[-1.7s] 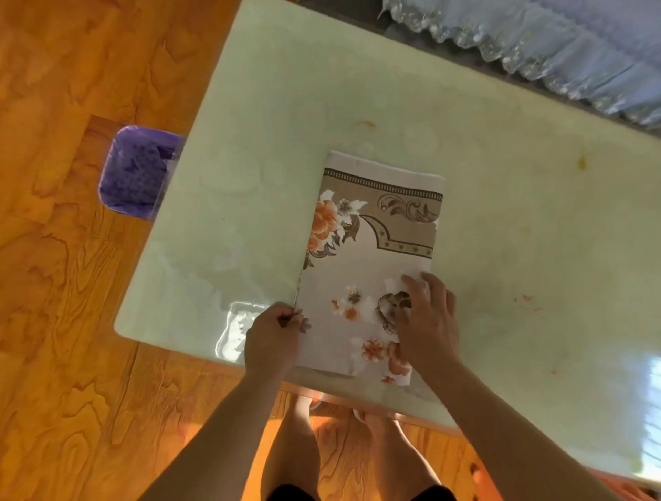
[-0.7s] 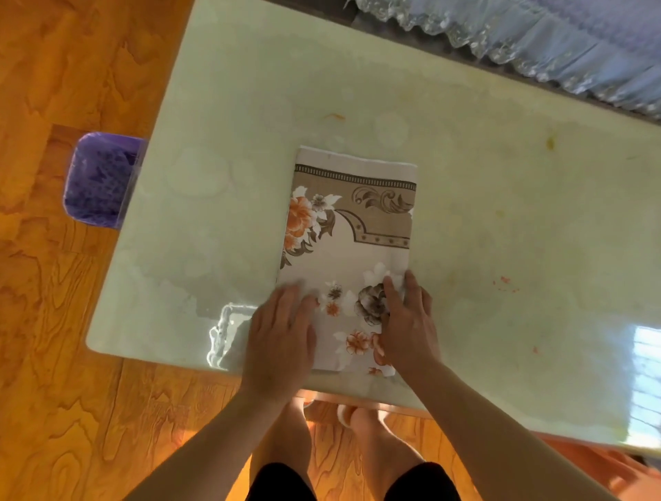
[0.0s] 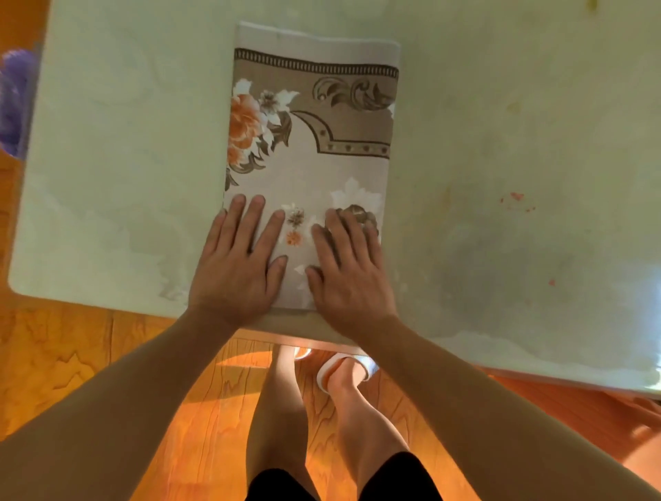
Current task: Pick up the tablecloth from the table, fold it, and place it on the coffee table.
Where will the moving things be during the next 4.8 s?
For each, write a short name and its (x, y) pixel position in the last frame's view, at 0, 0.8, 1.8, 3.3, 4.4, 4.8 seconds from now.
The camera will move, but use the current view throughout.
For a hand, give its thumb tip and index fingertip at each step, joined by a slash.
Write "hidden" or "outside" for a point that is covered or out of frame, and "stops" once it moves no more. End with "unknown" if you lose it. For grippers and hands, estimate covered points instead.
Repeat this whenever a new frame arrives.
floral beige and brown tablecloth: (308, 171) (308, 171) (308, 171) (308, 171) (306, 177) (353, 189)
left hand: (279, 253)/(271, 208) (339, 269)/(325, 215) (335, 277)/(332, 224) (268, 289)/(266, 239) (296, 230)/(292, 223) (328, 270)/(339, 268)
right hand: (314, 264)/(324, 226) (352, 239)/(349, 216) (388, 5)/(397, 9) (191, 12)/outside (365, 183)/(371, 178) (406, 206)/(404, 199)

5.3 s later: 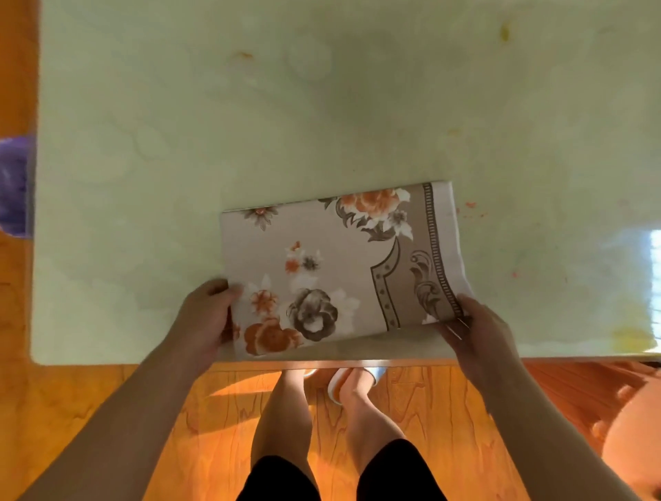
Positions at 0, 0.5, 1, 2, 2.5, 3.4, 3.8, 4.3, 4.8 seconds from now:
floral beige and brown tablecloth: (343, 269) (347, 265) (347, 252) (344, 232) (344, 228) (339, 230) (339, 228) (341, 226) (337, 231)
left hand: (243, 286)/(251, 282) (273, 366)/(252, 287) (259, 329)/(270, 304) (219, 253)/(223, 252) (222, 244)/(226, 238) (300, 202)/(283, 206) (294, 212)/(302, 186) (303, 239)/(296, 197) (301, 238)/(295, 198)
right hand: (455, 300)/(447, 297) (471, 287)/(454, 269) (487, 259)/(463, 253) (450, 218)/(445, 213) (444, 207)/(445, 214) (450, 205)/(449, 212) (451, 204)/(451, 215) (326, 200)/(330, 182) (400, 199)/(416, 162)

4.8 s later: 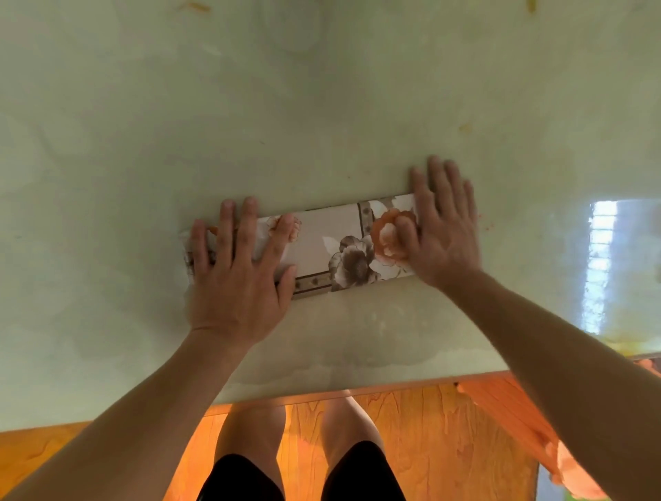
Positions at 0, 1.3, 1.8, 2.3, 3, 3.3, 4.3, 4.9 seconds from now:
floral beige and brown tablecloth: (328, 249) (489, 323) hidden outside outside outside outside outside
left hand: (287, 262)/(278, 213) (304, 290)/(315, 259) outside outside (639, 219)/outside (645, 215)/outside outside (492, 301)/(483, 256)
right hand: (403, 213)/(422, 168) (426, 216)/(434, 168) outside outside (640, 236)/(657, 213) (615, 275)/(642, 249) outside (640, 263)/outside

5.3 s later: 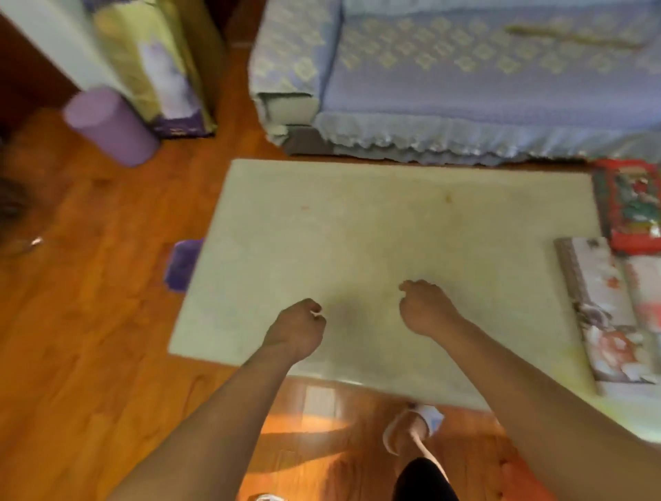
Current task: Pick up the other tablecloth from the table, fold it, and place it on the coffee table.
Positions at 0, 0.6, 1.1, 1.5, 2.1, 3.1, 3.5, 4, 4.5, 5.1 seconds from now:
right hand: (406, 299)/(404, 288) outside outside outside outside outside outside outside outside outside

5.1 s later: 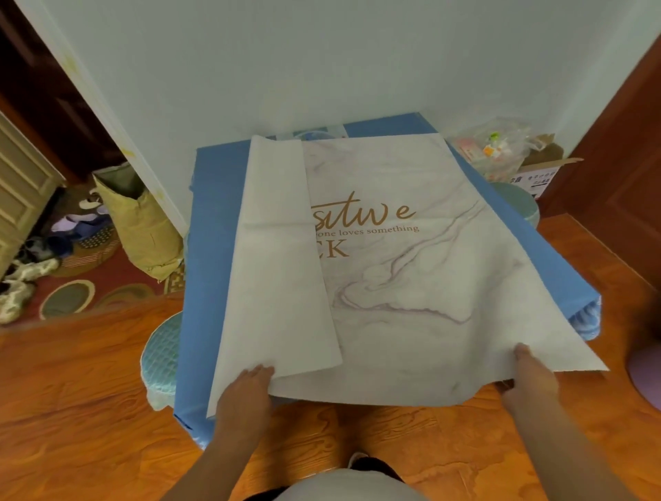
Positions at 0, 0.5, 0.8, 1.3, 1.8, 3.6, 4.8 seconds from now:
white marble tablecloth with gold lettering: (346, 251) (343, 327) (371, 468) outside hidden hidden hidden
left hand: (266, 389)/(271, 359) (163, 500)/(173, 463) outside unknown
right hand: (526, 343)/(524, 353) outside outside unknown

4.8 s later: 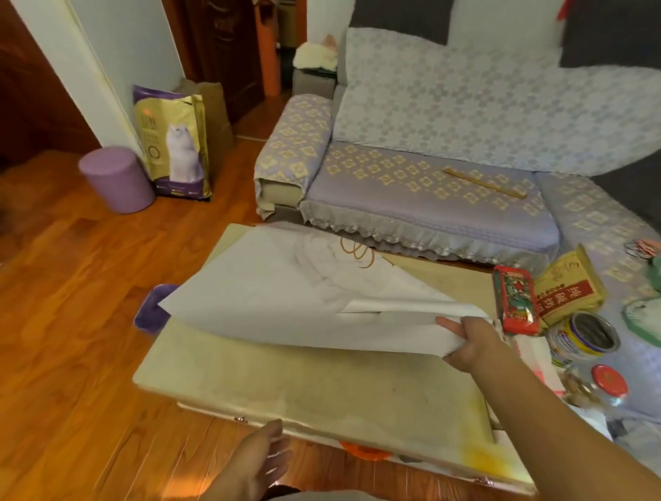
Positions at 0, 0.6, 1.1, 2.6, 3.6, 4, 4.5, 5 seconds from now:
white marble tablecloth with gold lettering: (325, 289) (315, 282) (299, 267) (331, 205) (289, 347) (290, 302) (292, 247) (294, 192)
left hand: (285, 425)/(291, 439) (269, 333)/(267, 356) (268, 316)/(273, 314) (235, 146)/(242, 149) (95, 339)/(117, 329) unknown
right hand: (449, 316)/(438, 314) (450, 331)/(429, 319) (464, 323)/(462, 340) (440, 197)/(435, 197) (495, 423)/(500, 409) unknown

